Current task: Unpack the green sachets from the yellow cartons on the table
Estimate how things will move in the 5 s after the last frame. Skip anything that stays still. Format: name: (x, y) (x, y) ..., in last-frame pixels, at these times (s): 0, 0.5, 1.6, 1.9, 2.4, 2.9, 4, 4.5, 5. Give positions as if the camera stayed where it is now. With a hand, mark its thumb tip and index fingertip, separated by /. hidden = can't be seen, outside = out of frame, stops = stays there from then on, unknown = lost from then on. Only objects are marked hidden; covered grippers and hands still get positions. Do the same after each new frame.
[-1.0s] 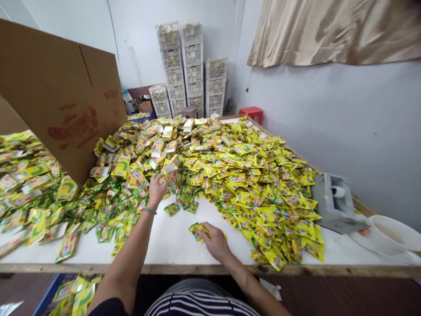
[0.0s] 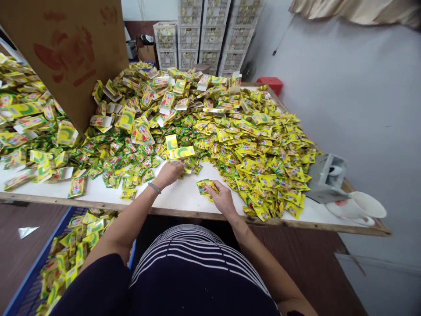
bunch of green and yellow sachets: (206, 187) (197, 176) (181, 181) (198, 185) (198, 187) (196, 189) hidden hidden hidden
small yellow carton: (182, 169) (186, 194) (177, 196) (194, 199) stops
left hand: (180, 171)/(184, 171) (188, 188)/(186, 187) (180, 191)/(182, 184) (197, 192)/(200, 188) (197, 196)/(199, 189) (195, 196)/(195, 189) (194, 195)/(186, 187) (193, 196)/(190, 185) (193, 196)/(191, 186)
right hand: (207, 187)/(207, 187) (198, 175)/(202, 177) (183, 183)/(182, 180) (198, 186)/(199, 186) (196, 188)/(199, 191) (195, 185)/(197, 187) (195, 188)/(193, 190) (194, 188)/(193, 189) (195, 193)/(189, 191)

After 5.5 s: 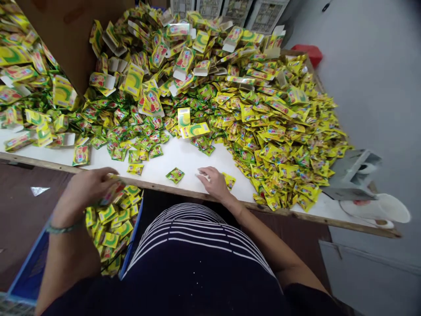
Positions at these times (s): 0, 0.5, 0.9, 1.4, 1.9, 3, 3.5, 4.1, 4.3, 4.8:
small yellow carton: (195, 130) (195, 130) (195, 130) (195, 130) (182, 132) (193, 163) (198, 181) stops
green sachet: (175, 176) (181, 177) (193, 171) (208, 170) (219, 170) (206, 163) (202, 164) (203, 167) stops
yellow sachet: (136, 169) (152, 171) (189, 168) (204, 172) (215, 172) (206, 165) (204, 167) (203, 169) hidden hidden
left hand: (123, 177)/(120, 172) (150, 166)/(146, 164) (184, 164)/(180, 165) (205, 164)/(197, 159) (185, 138)/(188, 130) unknown
right hand: (198, 173)/(197, 170) (180, 179)/(183, 171) (194, 167)/(197, 167) (204, 169)/(203, 166) (217, 170)/(216, 168) (205, 163)/(202, 160) (203, 166)/(200, 161) (207, 168)/(207, 169) (206, 166)/(206, 169) (201, 165)/(202, 167)

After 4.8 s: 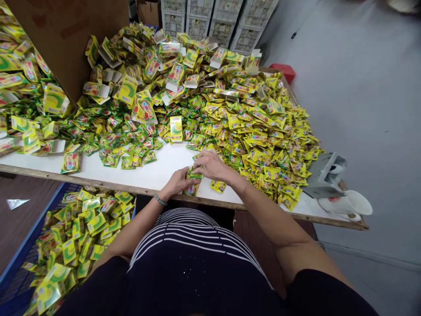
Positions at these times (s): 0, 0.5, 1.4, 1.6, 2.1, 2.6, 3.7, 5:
bunch of yellow cartons: hidden hidden hidden hidden hidden hidden (186, 56) (165, 55)
left hand: (200, 181)/(195, 176) (198, 181)/(195, 174) (194, 179)/(191, 175) (192, 177)/(185, 170) (193, 179)/(187, 170) (193, 180)/(190, 169) (165, 166)/(162, 165) (193, 157)/(190, 152)
right hand: (193, 169)/(194, 171) (194, 172)/(194, 177) (197, 175)/(196, 172) (196, 174)/(192, 173) (194, 173)/(193, 175) (195, 173)/(192, 174) (199, 162)/(199, 152) (170, 36)/(180, 43)

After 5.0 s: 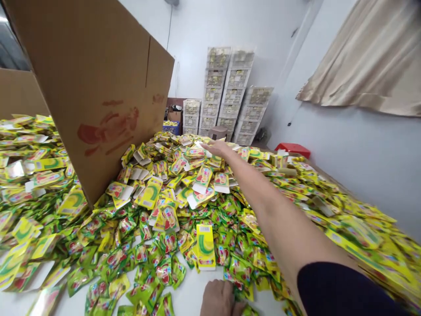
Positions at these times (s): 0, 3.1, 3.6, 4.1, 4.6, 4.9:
bunch of yellow cartons: (196, 161) (187, 178) (178, 216) (196, 218) stops
small yellow carton: hidden (207, 263) outside outside outside outside
left hand: (237, 302)/(232, 291) (237, 302)/(235, 298) (231, 288)/(228, 291) outside/(224, 314) outside outside
right hand: (201, 145)/(208, 147) (198, 164)/(198, 160) (190, 207)/(190, 191) outside outside outside

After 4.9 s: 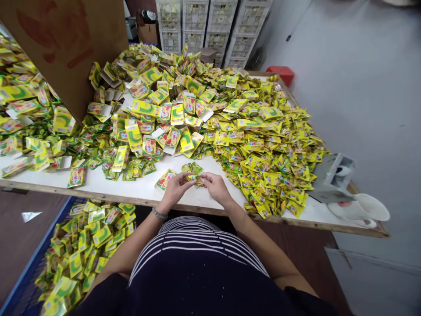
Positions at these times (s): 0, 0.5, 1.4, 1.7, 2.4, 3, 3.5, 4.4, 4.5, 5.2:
small yellow carton: (164, 180) (164, 180) (164, 180) (164, 180) (164, 180) (164, 180) (164, 180) (169, 180) (168, 182) (184, 187)
bunch of green and yellow sachets: (197, 179) (192, 185) (192, 185) (190, 188) (193, 191) (189, 186) (188, 183) (198, 187) (202, 185) (204, 177)
left hand: (194, 180)/(192, 173) (190, 183)/(189, 183) (190, 184)/(186, 185) (190, 187)/(187, 189) (195, 192)/(188, 190) (190, 184)/(182, 188) (184, 181)/(178, 185) (169, 177)/(165, 169) (168, 177)/(161, 174) (188, 190)/(186, 183)
right hand: (201, 178)/(196, 176) (197, 181)/(194, 178) (193, 189)/(194, 194) (192, 191)/(191, 183) (198, 183)/(195, 189) (197, 177)/(201, 182) (190, 176)/(201, 181) (194, 185)/(194, 185) (197, 185)/(198, 184) (199, 176)/(200, 175)

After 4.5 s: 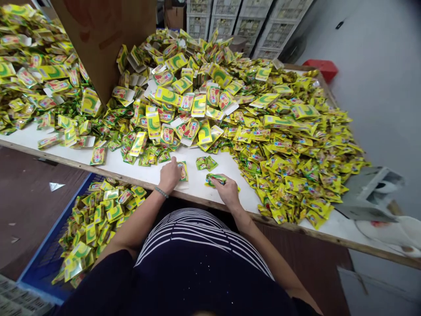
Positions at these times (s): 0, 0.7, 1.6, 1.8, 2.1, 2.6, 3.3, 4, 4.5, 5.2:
small yellow carton: (182, 172) (197, 178) (193, 184) (191, 185) (191, 184) (192, 185) (193, 184) hidden hidden hidden
bunch of green and yellow sachets: (215, 180) (219, 172) (197, 173) hidden hidden hidden hidden hidden hidden hidden
yellow sachet: (234, 188) (234, 188) (234, 188) (234, 188) (234, 188) (234, 188) (233, 188) (233, 188) (223, 183) (210, 175)
green sachet: (202, 163) (202, 163) (202, 163) (202, 163) (202, 163) (202, 163) (202, 163) (202, 163) (204, 164) (200, 174)
left hand: (182, 167)/(176, 163) (201, 182)/(199, 175) (197, 179)/(197, 174) (194, 180)/(195, 175) (192, 179)/(184, 169) (192, 180)/(185, 171) (193, 180)/(193, 170) (152, 171)/(149, 169) (206, 164)/(201, 160) (204, 176)/(202, 175)
right hand: (211, 178)/(211, 178) (215, 169)/(215, 170) (196, 171)/(196, 174) (191, 175)/(193, 180) (196, 176)/(195, 175) (193, 173)/(191, 176) unknown

